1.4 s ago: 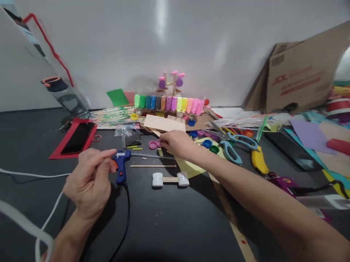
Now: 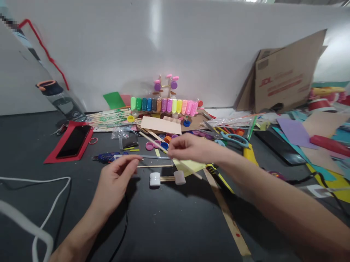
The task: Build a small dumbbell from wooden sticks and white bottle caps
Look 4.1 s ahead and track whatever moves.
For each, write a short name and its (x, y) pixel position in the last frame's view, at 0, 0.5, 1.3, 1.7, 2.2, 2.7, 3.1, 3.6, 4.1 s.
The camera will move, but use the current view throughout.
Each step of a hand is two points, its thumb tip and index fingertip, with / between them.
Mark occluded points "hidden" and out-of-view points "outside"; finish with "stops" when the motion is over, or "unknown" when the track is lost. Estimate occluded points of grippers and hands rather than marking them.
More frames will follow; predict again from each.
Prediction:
long wooden stick: (170, 155) (130, 192) (136, 185) (130, 180) (145, 186) (155, 203) (160, 212) hidden hidden
short yellow straw piece: (130, 148) (130, 148) (130, 148) (133, 149) (138, 150) (140, 171) (145, 178) (150, 192) (162, 200)
left hand: (138, 160)/(140, 162) (122, 158)/(125, 179) (127, 154)/(130, 167) (123, 151)/(122, 165) (141, 160)/(140, 168) (156, 181)/(154, 195) (161, 193)/(153, 217) (155, 195)/(148, 213) (161, 200)/(153, 219)
right hand: (167, 154)/(176, 161) (146, 148)/(144, 149) (142, 150)/(144, 146) (144, 150)/(145, 145) (140, 153)/(144, 156) (141, 178)/(150, 179) (147, 188)/(156, 191) (156, 203)/(160, 204) (159, 205)/(171, 213)

